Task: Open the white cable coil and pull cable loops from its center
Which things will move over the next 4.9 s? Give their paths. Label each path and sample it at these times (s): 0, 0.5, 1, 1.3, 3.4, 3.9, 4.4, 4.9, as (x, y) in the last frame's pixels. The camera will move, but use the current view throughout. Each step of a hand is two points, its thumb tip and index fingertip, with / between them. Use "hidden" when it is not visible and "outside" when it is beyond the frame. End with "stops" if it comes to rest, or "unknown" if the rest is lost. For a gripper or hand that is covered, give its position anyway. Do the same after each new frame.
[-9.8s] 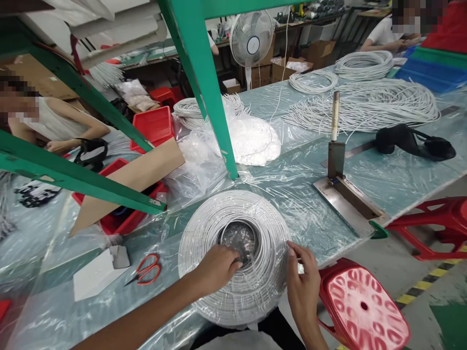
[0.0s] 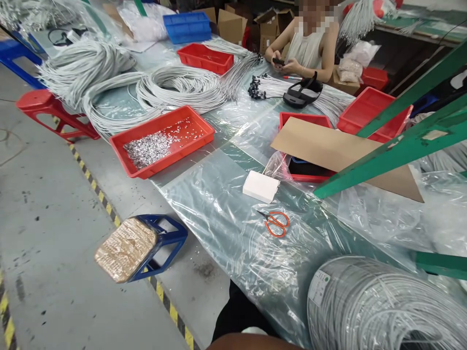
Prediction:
large white cable coil in plastic wrap: (394, 326) (394, 326) (385, 335) (397, 340) outside outside outside outside

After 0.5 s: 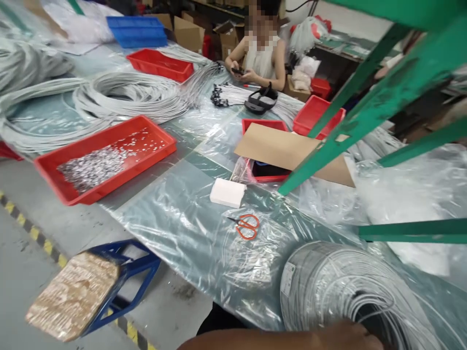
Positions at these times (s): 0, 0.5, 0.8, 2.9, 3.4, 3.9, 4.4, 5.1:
large white cable coil in plastic wrap: (361, 306) (347, 310) (354, 312) (372, 318) outside outside (383, 328) (374, 329)

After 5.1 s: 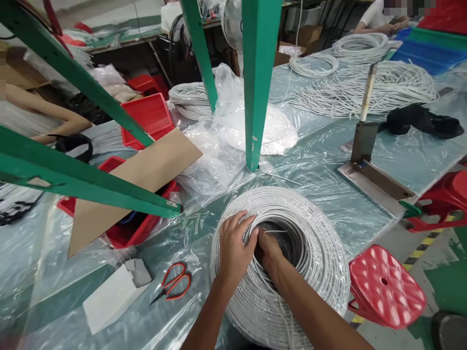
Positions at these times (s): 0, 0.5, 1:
large white cable coil in plastic wrap: (281, 262) (276, 261) (277, 253)
right hand: (253, 229)/(252, 227) (266, 257)/(259, 267) (291, 248)/(288, 261)

